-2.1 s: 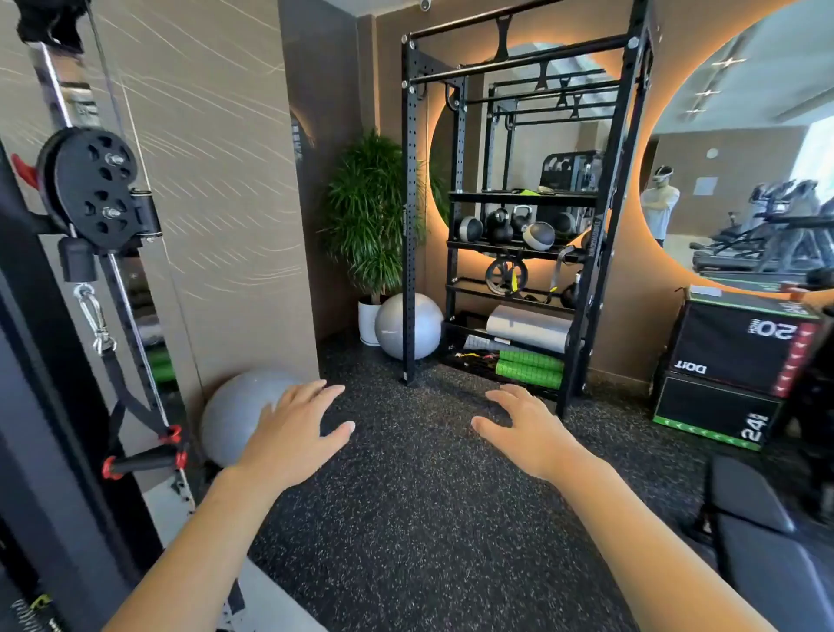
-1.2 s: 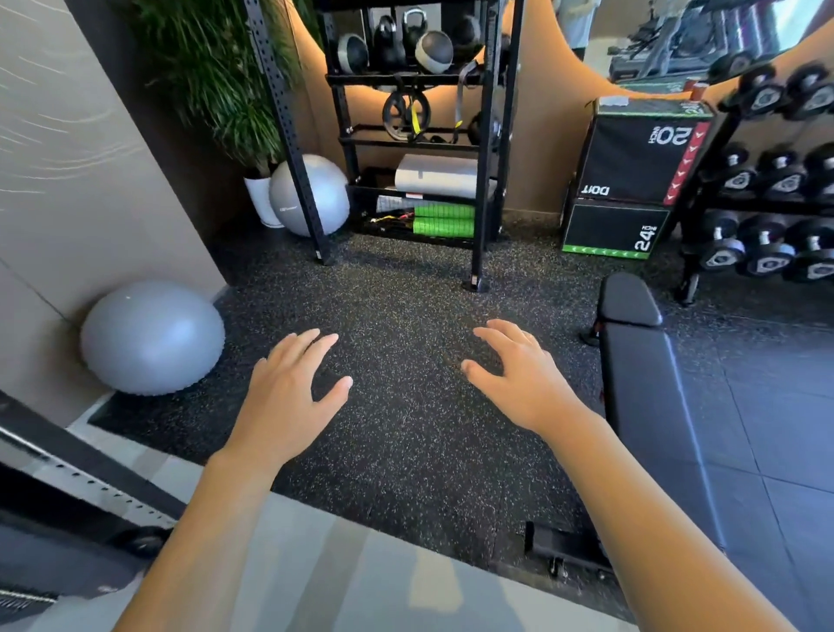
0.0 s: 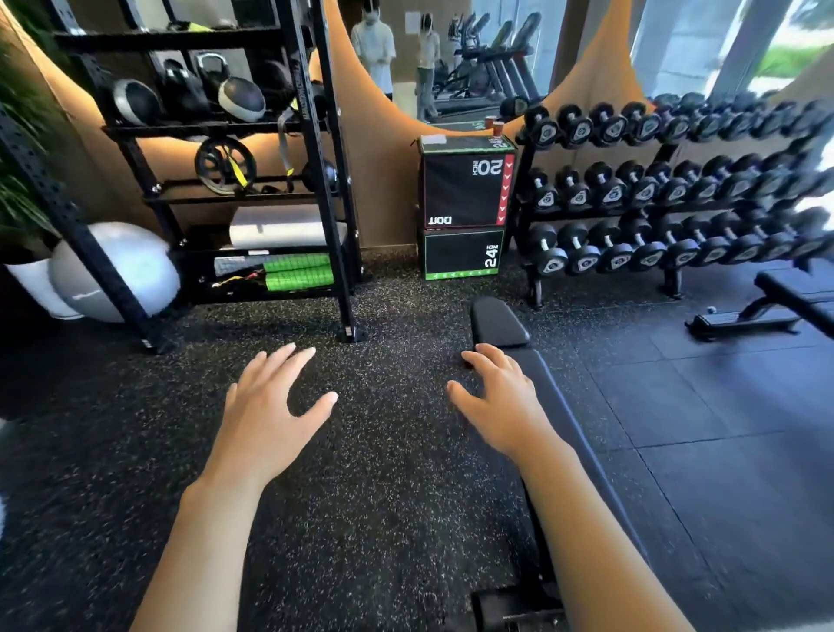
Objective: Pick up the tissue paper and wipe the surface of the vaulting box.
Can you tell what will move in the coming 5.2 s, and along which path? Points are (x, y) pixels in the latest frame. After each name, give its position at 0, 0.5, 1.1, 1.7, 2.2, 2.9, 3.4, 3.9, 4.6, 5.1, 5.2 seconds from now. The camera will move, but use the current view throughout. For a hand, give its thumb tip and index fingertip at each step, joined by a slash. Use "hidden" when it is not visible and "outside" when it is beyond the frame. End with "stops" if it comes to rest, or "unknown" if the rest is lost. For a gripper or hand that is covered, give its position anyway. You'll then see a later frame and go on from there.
left hand: (330, 389)/(309, 342) (250, 332)/(241, 296) (322, 266)/(313, 244) (373, 211)/(363, 195) (365, 168)/(361, 154) (379, 156)/(376, 147) (416, 141)/(411, 133) (418, 137)/(414, 131) (407, 126)/(405, 120) (426, 116)/(423, 111) (431, 114)/(427, 109)
right hand: (449, 378)/(464, 347) (355, 323)/(376, 297) (401, 268)/(415, 253) (429, 220)/(438, 211) (409, 175)/(422, 168) (416, 163)/(426, 159) (447, 147)/(453, 143) (445, 145)/(452, 142) (432, 128)/(439, 125) (448, 117)/(453, 115) (452, 116)/(458, 114)

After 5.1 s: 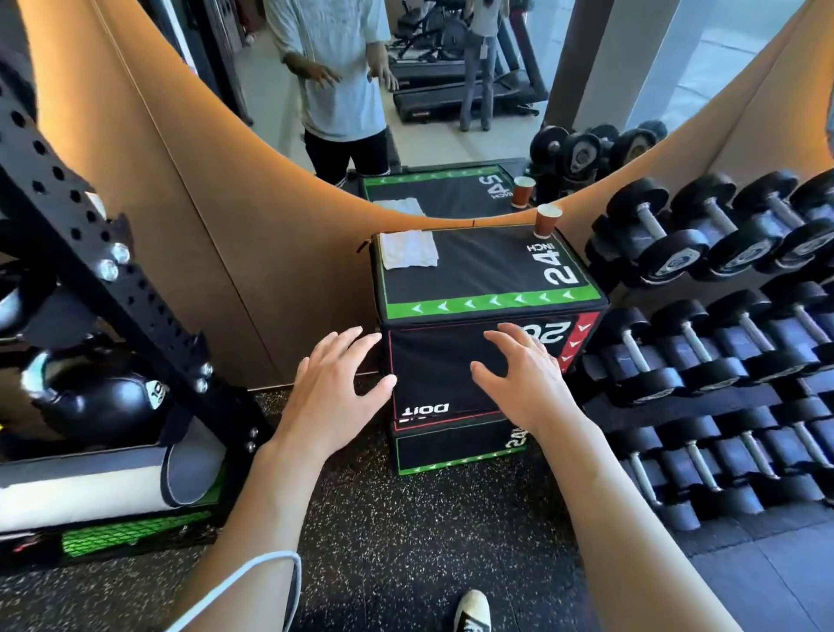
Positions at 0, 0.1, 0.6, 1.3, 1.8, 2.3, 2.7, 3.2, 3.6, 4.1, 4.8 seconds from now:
white tissue paper: (408, 249) (408, 249) (408, 249) (408, 249) (408, 249) (407, 246) (426, 265) (469, 286) (462, 290) (458, 297) (454, 305)
left hand: (389, 372)/(376, 330) (407, 349)/(392, 309) (422, 305)/(409, 279) (379, 247)/(376, 233) (379, 248)/(378, 235) (395, 259)/(395, 247) (419, 277)/(421, 265) (448, 300)/(457, 290) (434, 304)/(437, 285) (435, 309)/(432, 289) (437, 310)/(431, 287)
right hand: (473, 360)/(487, 328) (486, 340)/(498, 311) (489, 303)/(495, 284) (430, 250)/(437, 240) (410, 247)/(412, 240) (412, 261)/(411, 253) (434, 281)/(429, 272) (465, 304)/(462, 294) (450, 296)/(447, 266) (443, 292)/(457, 273) (449, 297)/(454, 283)

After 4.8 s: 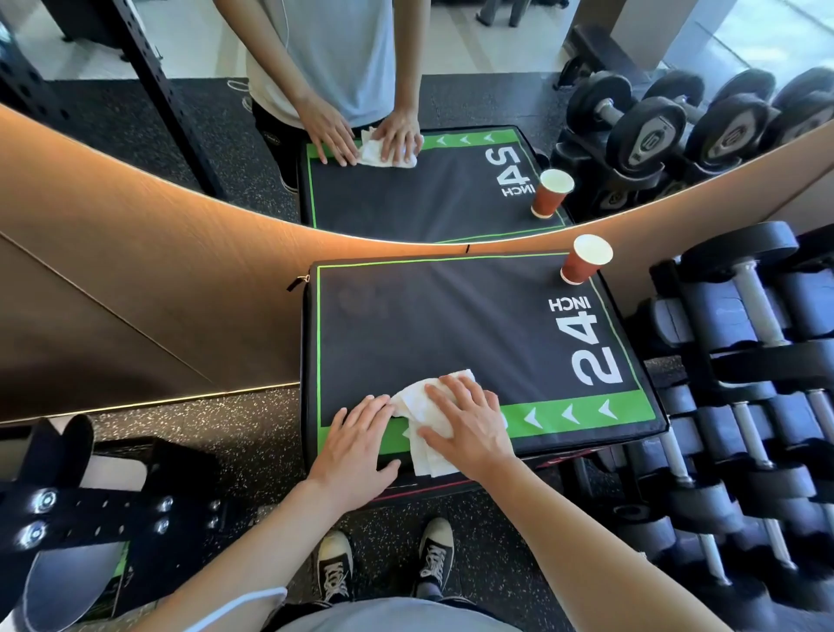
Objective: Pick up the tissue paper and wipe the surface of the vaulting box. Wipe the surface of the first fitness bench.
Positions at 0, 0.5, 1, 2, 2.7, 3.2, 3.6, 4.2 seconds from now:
white tissue paper: (430, 414) (436, 407) (430, 414) (531, 387) (536, 557) outside outside hidden
left hand: (399, 455)/(393, 400) (401, 458)/(394, 405) (402, 458)/(394, 406) (479, 389)/(484, 350) (463, 516)/(494, 466) outside outside outside
right hand: (421, 426)/(431, 390) (436, 398)/(458, 404) (434, 415)/(450, 403) (537, 387)/(559, 403) (546, 567)/(560, 604) outside outside unknown

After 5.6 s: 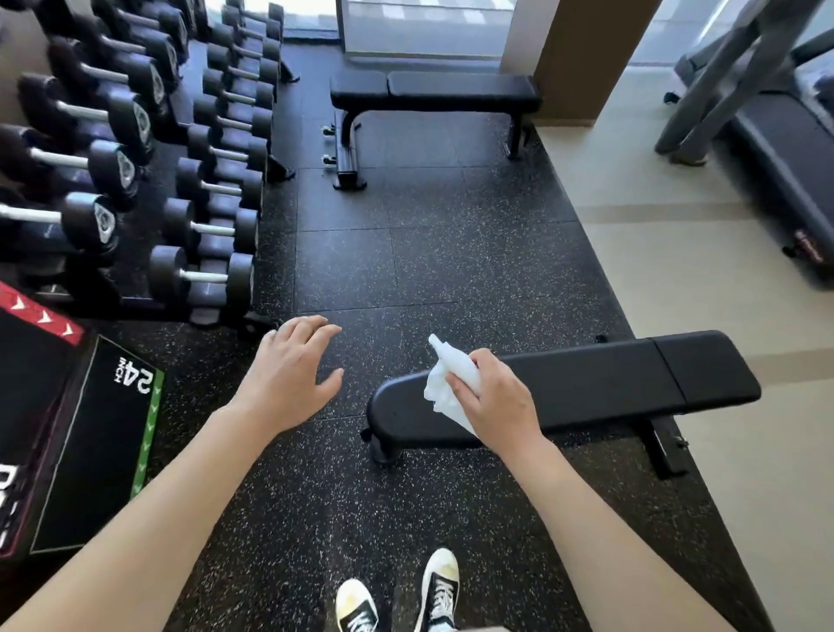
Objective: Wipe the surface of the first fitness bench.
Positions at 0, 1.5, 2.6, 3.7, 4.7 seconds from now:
white tissue paper: (451, 381) (384, 406) (390, 390) (392, 418) (367, 405)
left hand: (340, 372)/(333, 328) (381, 421)/(370, 397) (382, 419)/(371, 393) (380, 444)/(369, 404) (384, 441)/(369, 416)
right hand: (453, 374)/(470, 376) (387, 411)/(395, 405) (388, 392)/(401, 392) (394, 421)/(404, 421) (367, 406)/(376, 404)

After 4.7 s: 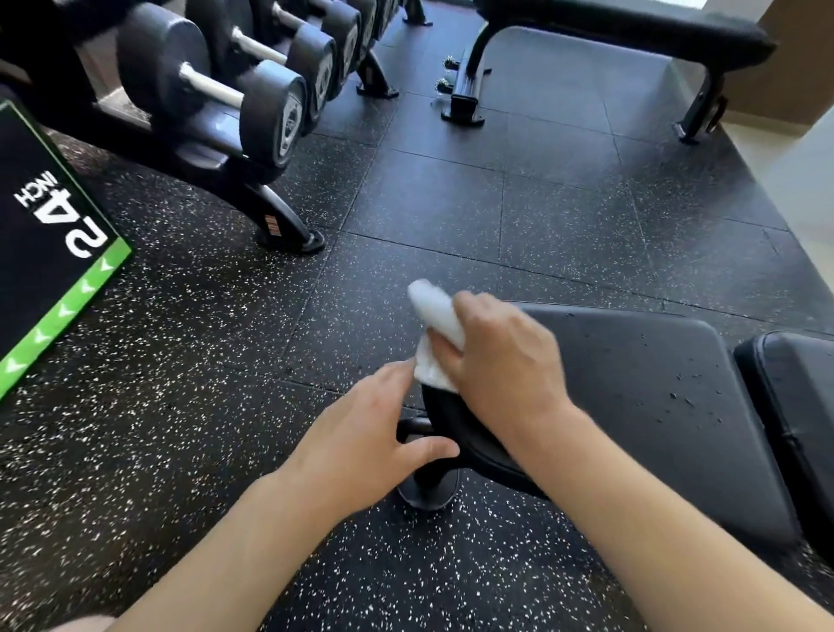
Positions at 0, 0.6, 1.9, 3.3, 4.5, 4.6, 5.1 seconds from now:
white tissue paper: (437, 328) (463, 368) (647, 306) (538, 395) (642, 448) (667, 463) (691, 316)
left hand: (457, 442)/(432, 362) (466, 420)/(451, 331) (520, 386)/(517, 338) (494, 379)/(511, 348) (602, 414)/(609, 374) (621, 418)/(626, 376) (623, 414)/(621, 373)
right hand: (435, 334)/(461, 332) (459, 377)/(503, 383) (653, 294)/(671, 307) (548, 402)/(576, 406) (646, 450)/(678, 457) (676, 462)/(702, 462) (700, 305)/(713, 324)

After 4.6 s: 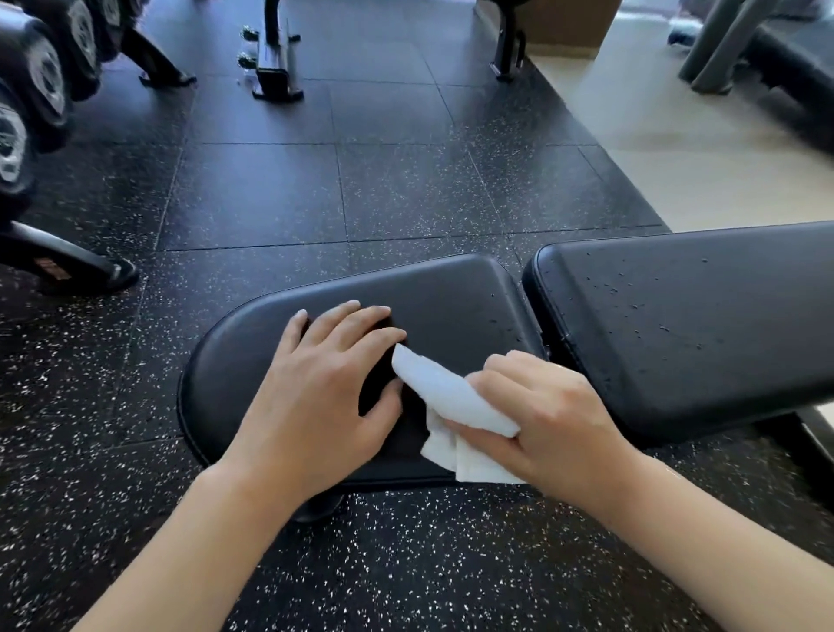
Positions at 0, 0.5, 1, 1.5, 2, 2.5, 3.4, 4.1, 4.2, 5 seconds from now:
white tissue paper: (452, 410) (464, 253) (497, 367) (483, 283) (472, 269) (390, 310) (318, 318) (232, 386) (241, 381) (352, 276)
left hand: (394, 384)/(401, 336) (399, 378)/(399, 334) (400, 374)/(402, 326) (395, 376)/(401, 328) (384, 379)/(394, 335) (258, 352)/(274, 308) (234, 353)/(254, 303) (192, 351)/(226, 313) (184, 349)/(218, 313) (185, 364)/(208, 322)
right hand: (457, 407)/(483, 397) (467, 241)/(485, 256) (503, 364)/(537, 378) (489, 274)/(510, 285) (476, 263)/(497, 267) (387, 313)/(408, 295) (326, 322)/(347, 306) (259, 409)/(271, 379) (259, 391)/(278, 368) (337, 271)/(373, 268)

